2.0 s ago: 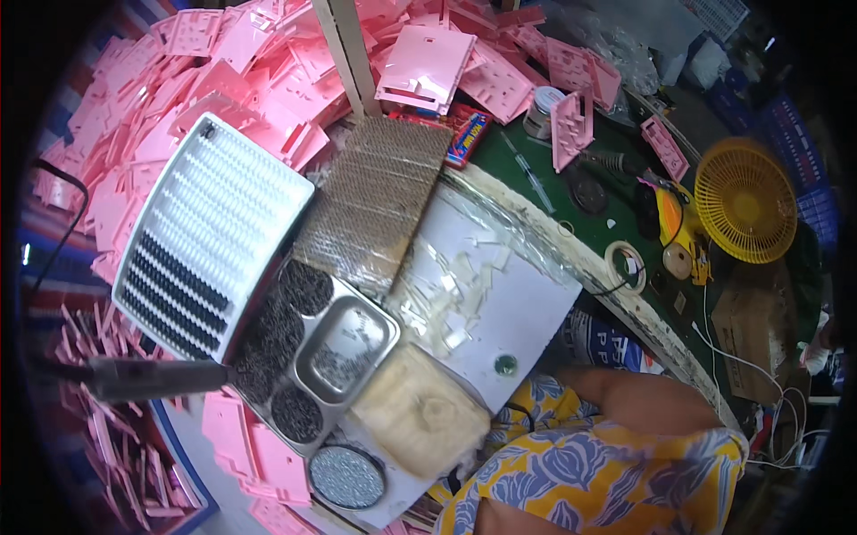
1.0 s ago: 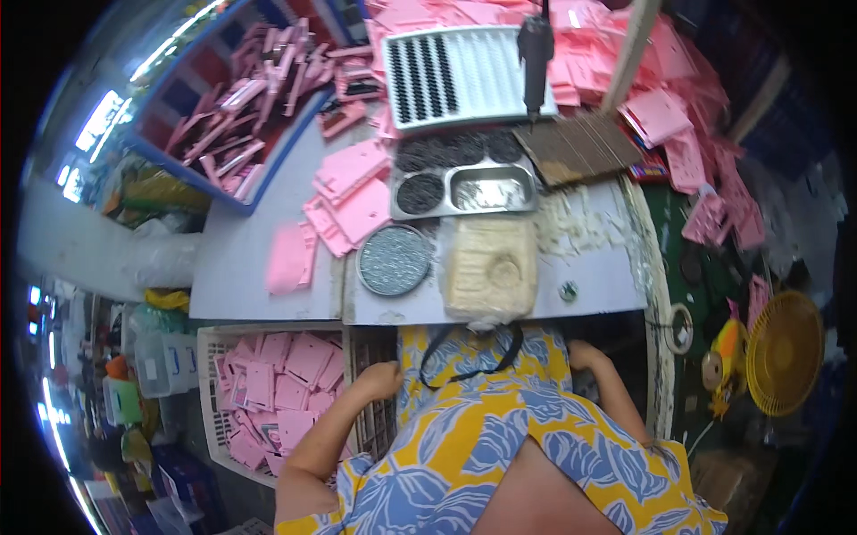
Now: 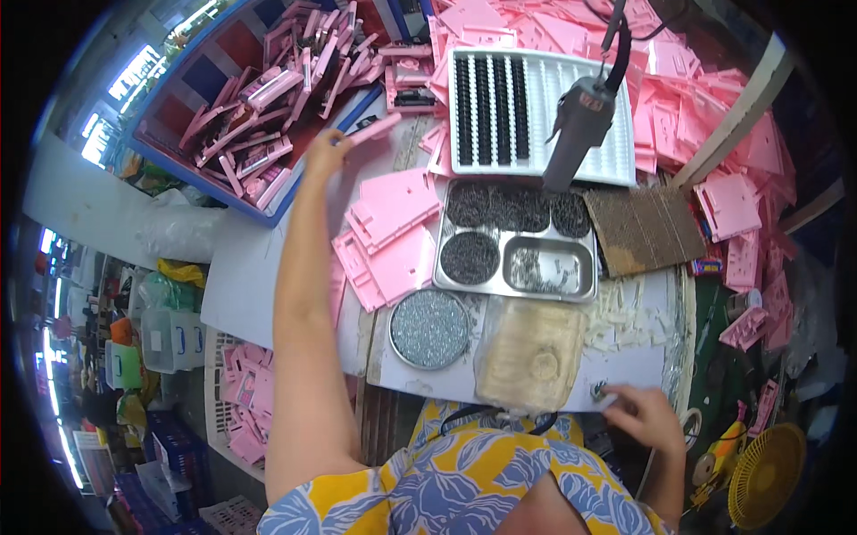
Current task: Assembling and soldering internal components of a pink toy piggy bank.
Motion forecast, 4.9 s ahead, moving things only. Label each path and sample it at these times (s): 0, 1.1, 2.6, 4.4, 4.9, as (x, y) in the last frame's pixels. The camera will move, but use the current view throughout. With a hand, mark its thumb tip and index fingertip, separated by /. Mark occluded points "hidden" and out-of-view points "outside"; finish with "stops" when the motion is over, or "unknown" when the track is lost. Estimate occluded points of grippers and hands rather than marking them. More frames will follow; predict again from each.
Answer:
pink housing with circuit board: (371, 130) (537, 358) stops
ribbed pink plastic panel: (336, 286) (320, 280) (673, 356) hidden hidden
stack of pink panels: (390, 237) (390, 235) (778, 270) (782, 273) (769, 290)
left hand: (353, 142)/(345, 144) (316, 283)/(289, 274) (733, 253)/(742, 182) (648, 302)/(673, 272) (383, 297)/(387, 277)
right hand: (609, 416)/(607, 395) (447, 237)/(421, 201) (765, 307)/(799, 287) (769, 259)/(773, 256) (765, 257)/(770, 255)

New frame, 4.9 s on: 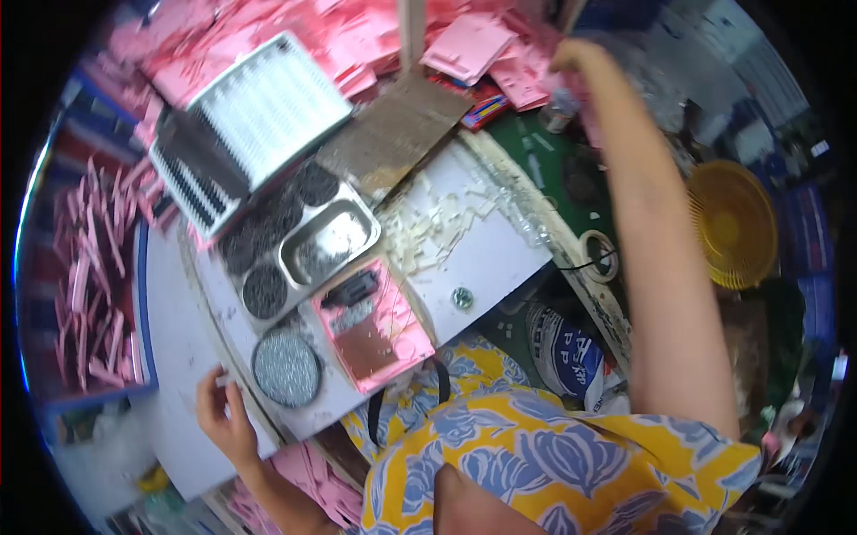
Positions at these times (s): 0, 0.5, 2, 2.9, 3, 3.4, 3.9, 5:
small white-lidded jar: (561, 107) (549, 117) (682, 327) (693, 305) (695, 304) hidden hidden (732, 282)
left hand: (230, 385)/(220, 368) (235, 377)/(227, 364) (266, 329)/(273, 317) (271, 319)/(277, 309) (276, 315)/(282, 306) (302, 308)/(303, 299) (300, 295)/(298, 279) (369, 319)/(374, 303)
right hand: (545, 60)/(551, 55) (543, 101)/(547, 88) (689, 333)/(697, 311) (703, 305)/(706, 289) (706, 302)/(709, 286) (718, 240)/(723, 235) (706, 238)/(711, 234) (746, 270)/(751, 255)

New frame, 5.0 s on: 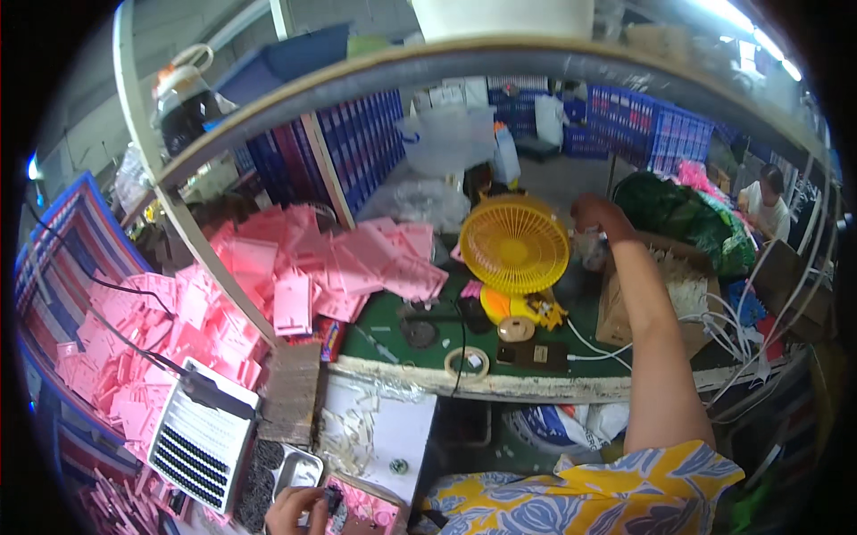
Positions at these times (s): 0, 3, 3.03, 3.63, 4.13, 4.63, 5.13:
clear plastic syringe: (380, 348) (354, 345) (351, 346) (390, 393) (412, 427) (349, 306) outside
left hand: (321, 502)/(318, 493) outside outside outside (411, 499)/(397, 482) (410, 485)/(388, 463) (389, 518)/(367, 500)
right hand: (582, 234)/(577, 219) (377, 348)/(377, 336) (376, 348)/(376, 336) (414, 397)/(414, 388) (442, 434)/(437, 427) (408, 318)/(382, 297) outside

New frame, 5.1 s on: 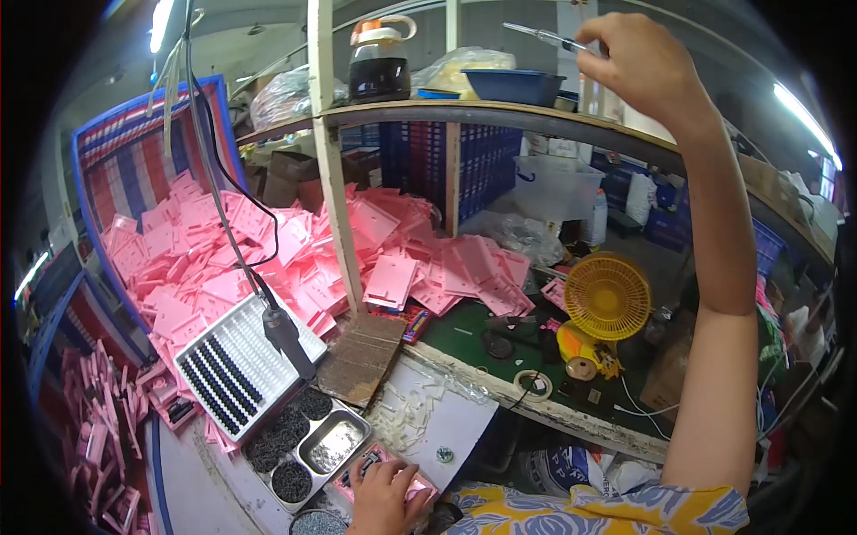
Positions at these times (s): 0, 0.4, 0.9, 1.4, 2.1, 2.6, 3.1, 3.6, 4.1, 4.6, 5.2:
clear plastic syringe: (556, 39) (533, 59) (539, 56) (534, 69) hidden hidden hidden hidden hidden hidden hidden
left hand: (428, 495)/(415, 472) (423, 494)/(411, 476) (419, 497)/(408, 482) (414, 501)/(404, 486) (388, 517)/(377, 500) (327, 533)/(321, 526) (389, 525)/(375, 524) (403, 508)/(391, 496) (414, 486)/(402, 478) (439, 520)/(435, 505) outside
right hand: (587, 54)/(587, 48) (554, 49)/(546, 49) (573, 44)/(562, 42) (557, 53)/(549, 53) (550, 62)/(545, 57) (400, 429)/(393, 425) (399, 459)/(396, 453) (432, 465)/(412, 454) (419, 465)/(404, 463) (431, 494)/(415, 489) (408, 528)/(401, 522)

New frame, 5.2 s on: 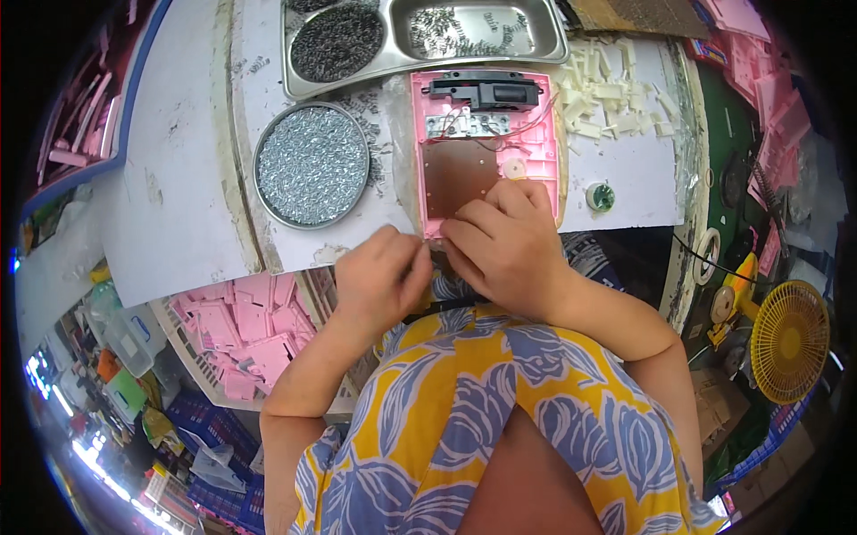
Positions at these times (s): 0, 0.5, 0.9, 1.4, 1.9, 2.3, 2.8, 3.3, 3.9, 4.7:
white plastic latch: hidden hidden hidden hidden hidden hidden hidden (584, 121) (559, 193) (538, 173)
left hand: (428, 254)/(419, 252) (434, 250)/(435, 233) (438, 254)/(443, 238) (438, 255)/(443, 239) (435, 252)/(439, 235) (434, 253)/(437, 237) (455, 123)/(455, 111) (507, 59)/(514, 41) (513, 191)/(527, 184) (504, 235)/(516, 195)
right hand: (454, 247)/(457, 232) (513, 225)/(516, 199) outside outside (532, 207)/(536, 195) (519, 220)/(531, 209) (598, 135)/(603, 122) (606, 132)/(606, 109) (566, 194)/(564, 167) (564, 185)/(564, 160)

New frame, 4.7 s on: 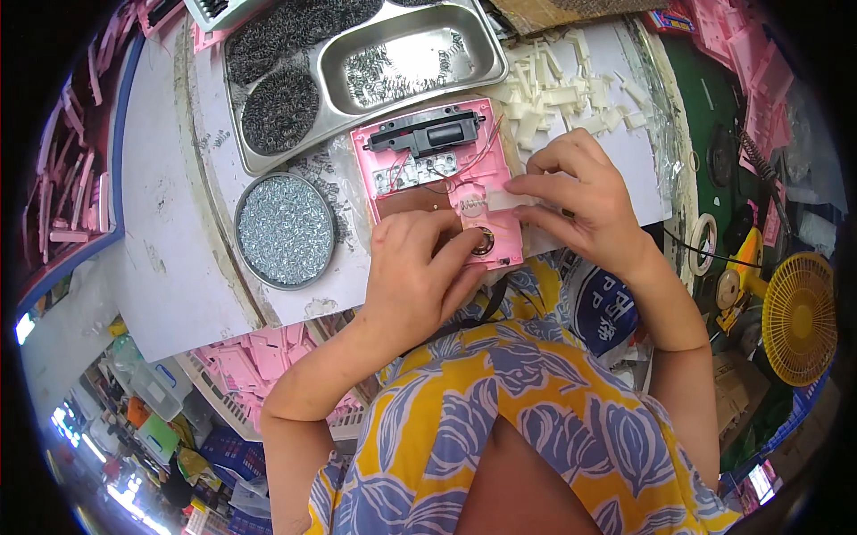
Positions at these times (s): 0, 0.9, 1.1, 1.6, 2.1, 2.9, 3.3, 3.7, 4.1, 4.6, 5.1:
brown cardboard sheet: (569, 11) (569, 11) (569, 11) (569, 11) outside outside outside outside outside outside outside
white plastic latch: (502, 201) (487, 207) (489, 207) (486, 210) (476, 207) stops
small silver motor: hidden hidden hidden hidden hidden hidden (579, 50) (574, 85) (519, 197) (568, 190) (593, 182)
left hand: (475, 271)/(478, 232) (476, 283)/(483, 216) (473, 289)/(483, 218) (471, 279)/(481, 220) (499, 7)/(500, 10) (468, 13)/(480, 5) (446, 12)/outside (505, 113)/(502, 67) (534, 213)/(535, 205) (552, 174)/(544, 170) outside
right hand: (526, 213)/(520, 188) (508, 200)/(499, 177) (604, 69)/(609, 62) (580, 52)/(580, 34) (579, 45)/(582, 16) (555, 49)/(559, 13) (598, 73)/(594, 49) (591, 104)/(598, 80) (551, 211)/(548, 183) (607, 198)/(603, 179) (615, 185)/(619, 180)

